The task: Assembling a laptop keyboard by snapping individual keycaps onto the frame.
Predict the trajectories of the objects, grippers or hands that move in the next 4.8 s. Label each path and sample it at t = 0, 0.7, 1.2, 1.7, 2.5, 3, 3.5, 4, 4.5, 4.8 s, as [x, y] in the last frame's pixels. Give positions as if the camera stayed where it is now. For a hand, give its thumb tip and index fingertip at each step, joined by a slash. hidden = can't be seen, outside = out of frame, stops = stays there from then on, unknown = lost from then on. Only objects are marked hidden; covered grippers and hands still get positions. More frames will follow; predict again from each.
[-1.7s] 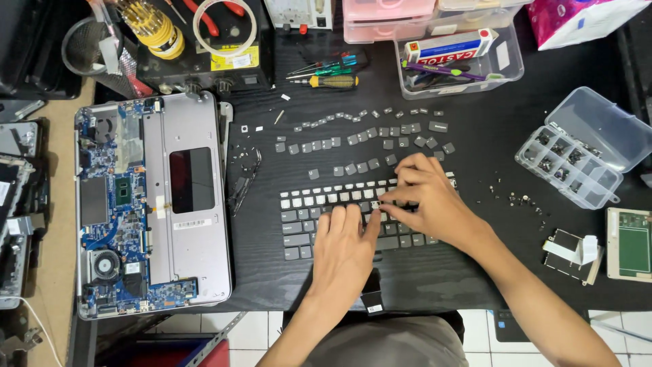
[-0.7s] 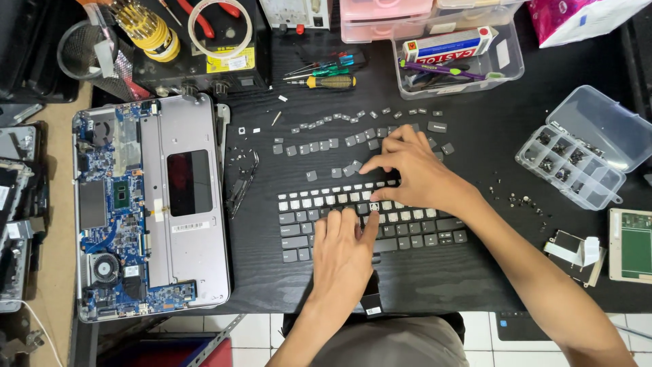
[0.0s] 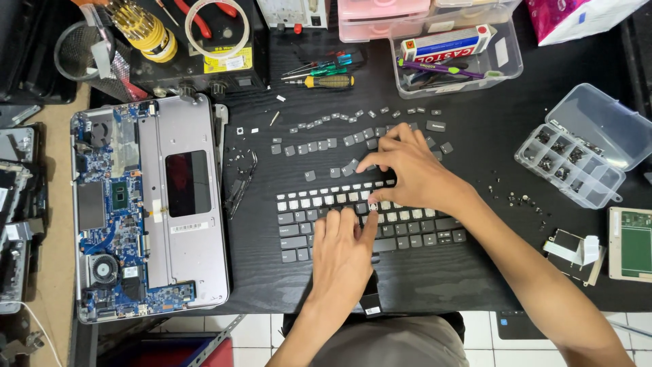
left hand: [350, 240]/[372, 209] [352, 237]/[373, 210] [350, 238]/[373, 210] [348, 239]/[371, 210] [350, 238]/[372, 210] [352, 229]/[370, 207] [357, 227]/[372, 212] [360, 228]/[374, 211] [357, 227]/[372, 214] [354, 212]/[367, 204]
right hand: [369, 205]/[360, 175] [369, 204]/[358, 175] [369, 202]/[359, 175] [370, 199]/[359, 175] [370, 204]/[357, 172] [373, 204]/[364, 174] [372, 203]/[364, 174] [399, 215]/[392, 211] [392, 223]/[382, 212] [393, 222]/[381, 212]

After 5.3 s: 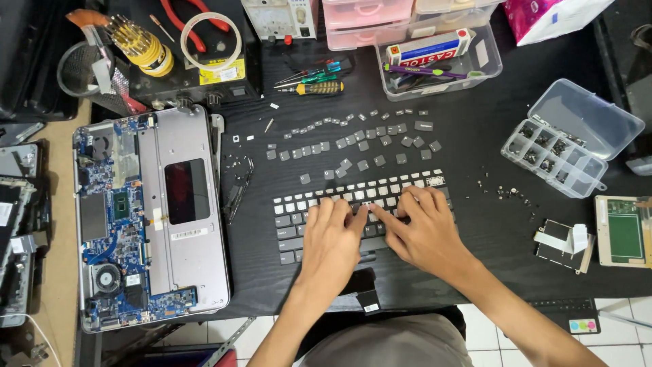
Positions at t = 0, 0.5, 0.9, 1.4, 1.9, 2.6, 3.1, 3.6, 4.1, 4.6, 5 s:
left hand: [353, 227]/[365, 215] [350, 219]/[364, 211] [350, 213]/[364, 206] [353, 212]/[368, 207] [347, 215]/[363, 210] [345, 227]/[365, 207] [350, 226]/[364, 210] stops

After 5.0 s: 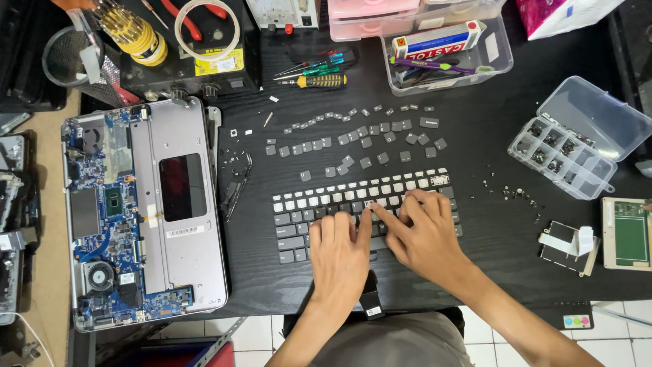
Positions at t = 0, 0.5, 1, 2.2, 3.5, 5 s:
left hand: [349, 229]/[365, 209] [351, 228]/[366, 207] [355, 224]/[365, 201] [348, 219]/[365, 215] [346, 226]/[364, 203] [349, 212]/[368, 203]
right hand: [393, 221]/[374, 204] [392, 219]/[375, 203] [394, 221]/[376, 204] [394, 221]/[377, 212] [384, 206]/[370, 197] [387, 218]/[377, 213]

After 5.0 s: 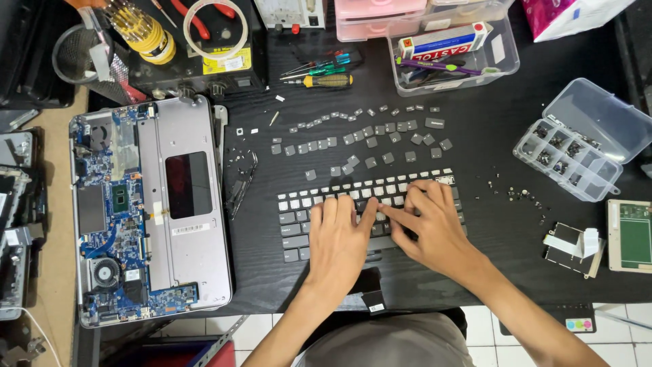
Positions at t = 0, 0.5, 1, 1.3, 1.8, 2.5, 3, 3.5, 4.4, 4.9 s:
small white plastic key hinge clip: [374, 204] [373, 203] [373, 204] [374, 203] [373, 204] [371, 207] [377, 203] [372, 204] [377, 204] [363, 217]
left hand: [355, 211]/[374, 203] [355, 211]/[369, 207] [353, 219]/[372, 215] [353, 216]/[371, 209] [358, 215]/[372, 208] [342, 219]/[363, 205] [375, 203]/[380, 207] [359, 206]/[366, 204] [378, 226]/[379, 215] [364, 222]/[350, 234]
right hand: [393, 218]/[383, 213] [396, 218]/[385, 212] [398, 216]/[385, 211] [397, 216]/[383, 211] [394, 212]/[381, 207] [391, 205]/[383, 207] [392, 209]/[390, 209] [393, 207]/[386, 207] [391, 208]/[385, 208] [389, 209]/[375, 201]

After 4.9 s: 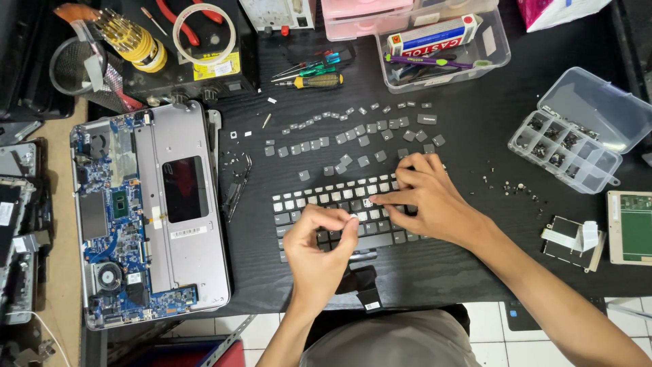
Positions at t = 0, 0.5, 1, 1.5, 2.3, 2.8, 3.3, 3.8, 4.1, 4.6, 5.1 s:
small white plastic key hinge clip: [354, 216] [361, 208] [368, 204] stops
left hand: [355, 220]/[340, 233] [359, 212]/[365, 199] [370, 206]/[367, 203] [369, 210]/[364, 198] [383, 229]/[370, 209] [383, 229]/[370, 207] [381, 229]/[370, 207] [369, 231]/[363, 209] [376, 231]/[365, 208] [381, 229]/[363, 206] [388, 239]/[364, 208]
right hand: [383, 206]/[369, 199] [386, 206]/[379, 205] [387, 206]/[380, 206] [387, 206]/[379, 205] [388, 207]/[378, 205] [388, 205]/[381, 206] [388, 207]/[389, 211] [389, 206]/[382, 208] [390, 205]/[380, 207] [389, 207]/[377, 206] [386, 209]/[375, 200]

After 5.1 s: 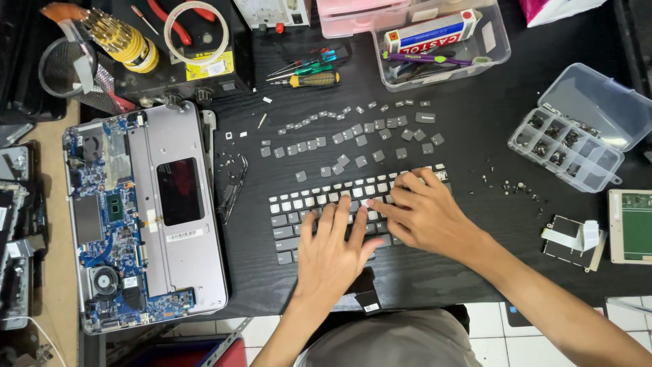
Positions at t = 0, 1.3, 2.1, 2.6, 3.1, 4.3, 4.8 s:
left hand: [385, 240]/[361, 208] [380, 230]/[361, 209] [374, 224]/[361, 205] [371, 227]/[363, 213] [374, 226]/[361, 208] [365, 218]/[361, 203] [369, 203]/[363, 211]
right hand: [383, 210]/[371, 200] [386, 207]/[374, 209] [387, 207]/[378, 209] [385, 211]/[379, 210] [383, 209]/[377, 210] [383, 208]/[387, 215] [383, 205]/[380, 207]

